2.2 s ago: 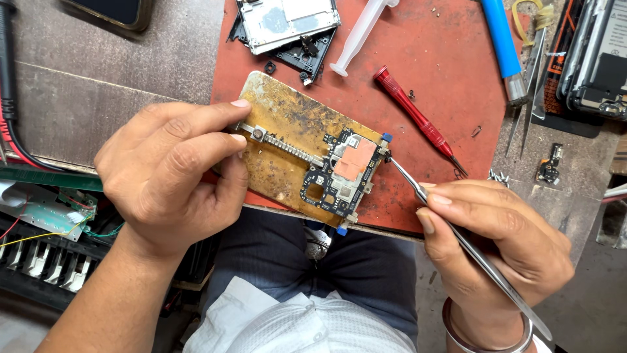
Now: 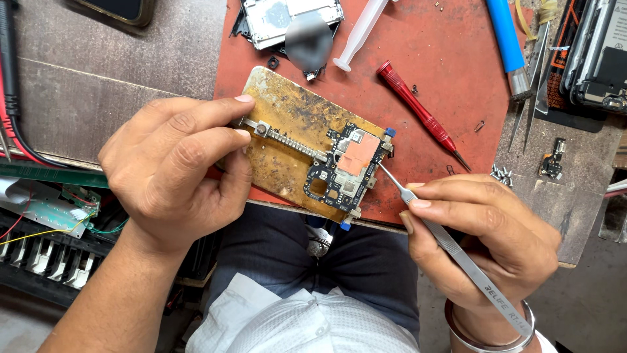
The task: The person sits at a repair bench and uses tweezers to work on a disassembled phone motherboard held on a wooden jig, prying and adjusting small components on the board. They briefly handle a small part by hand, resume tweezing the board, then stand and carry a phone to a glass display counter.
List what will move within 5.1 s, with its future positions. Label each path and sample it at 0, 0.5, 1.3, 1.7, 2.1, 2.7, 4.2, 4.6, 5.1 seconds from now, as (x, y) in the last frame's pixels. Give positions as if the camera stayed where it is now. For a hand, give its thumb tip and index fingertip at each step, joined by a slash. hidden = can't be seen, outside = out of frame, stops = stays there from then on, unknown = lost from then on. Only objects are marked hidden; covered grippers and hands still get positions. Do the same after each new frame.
silver metal tweezers: (458, 255) (467, 249) (461, 248) (461, 248) (459, 250) (474, 238) (473, 228) (473, 231) (490, 228)
left hand: (239, 129)/(236, 133) (239, 128)/(235, 134) (239, 128)/(236, 135) (240, 128)/(237, 134) (240, 129)/(236, 134) (242, 128)/(238, 132) (380, 216)/(372, 158) (380, 218)/(374, 156) (272, 172)/(241, 168)
right hand: (411, 210)/(424, 198) (417, 205)/(438, 191) (408, 207)/(427, 192) (409, 205)/(425, 193) (407, 206)/(426, 194) (426, 193)/(437, 186) (433, 197)/(432, 188) (432, 200)/(434, 189) (456, 196)/(457, 184)

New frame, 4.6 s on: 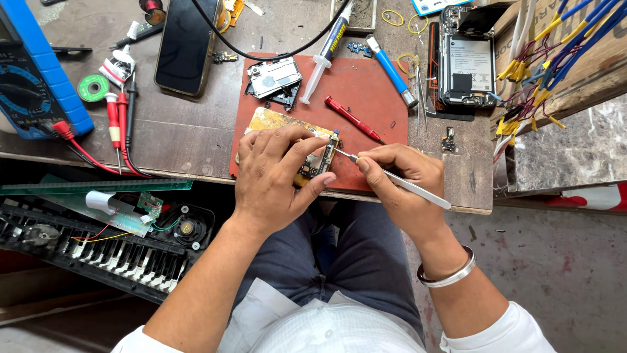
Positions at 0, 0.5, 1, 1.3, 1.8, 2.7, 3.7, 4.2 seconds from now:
silver metal tweezers: (393, 178) (404, 176) (421, 165) (405, 179) (382, 184) (408, 126) (439, 221) (415, 255)
left hand: (334, 177)/(323, 139) (266, 149)/(250, 144) (214, 119)/(198, 133) (216, 121)/(201, 145) (217, 122)/(202, 146) (216, 122)/(203, 145) (218, 122)/(205, 144) (219, 122)/(208, 141)
right hand: (363, 162)/(365, 157) (377, 158)/(379, 153) (387, 155)/(397, 143) (374, 168)/(379, 158) (358, 172)/(363, 161) (378, 121)/(384, 113) (414, 202)/(420, 193) (397, 236)/(399, 229)

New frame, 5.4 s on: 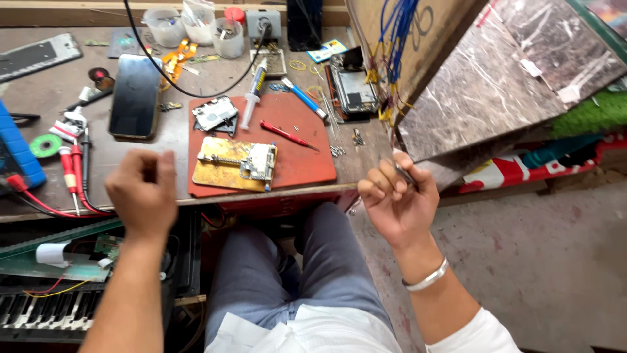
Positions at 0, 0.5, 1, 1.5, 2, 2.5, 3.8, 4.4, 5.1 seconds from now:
silver metal tweezers: (404, 174) (368, 187) (362, 186) (384, 187) (386, 192) (388, 190) (329, 161) stops
left hand: (178, 150)/(167, 165) (342, 208)/(334, 187) (331, 203)/(326, 194) (289, 120)/(289, 113) (287, 118)/(291, 109) (285, 124)/(285, 113) (191, 147)/(182, 155) stops
right hand: (413, 166)/(408, 170) (385, 174)/(380, 185) (377, 173)/(372, 184) (398, 178)/(392, 185) (395, 182)/(391, 189) (398, 182)/(389, 184) (305, 165)/(304, 156) stops

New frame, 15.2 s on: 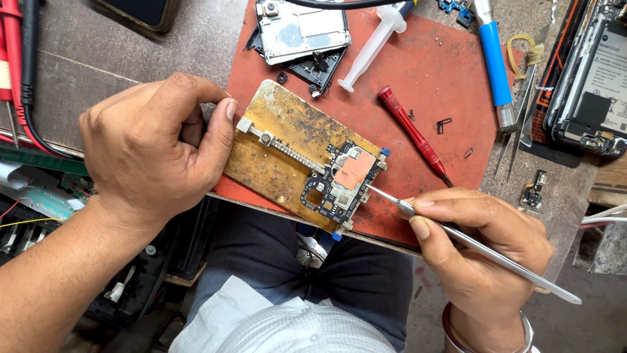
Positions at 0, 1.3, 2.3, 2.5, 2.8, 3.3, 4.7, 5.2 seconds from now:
silver metal tweezers: (474, 244) (475, 248) (428, 321) (434, 326) (498, 337) outside (601, 244) (590, 259)
left hand: (228, 98)/(216, 108) (229, 97)/(215, 108) (220, 98)/(204, 99) (210, 96)/(196, 94) (206, 97)/(196, 93) (207, 91)/(197, 92) (202, 89)/(194, 91) (204, 84)/(193, 82)
right hand: (419, 218)/(428, 205) (418, 220)/(427, 210) (413, 282)/(423, 289) (418, 293)/(427, 298) (461, 300)/(467, 289) (437, 330)/(440, 320) (586, 217)/(597, 203) (583, 237)/(591, 204)

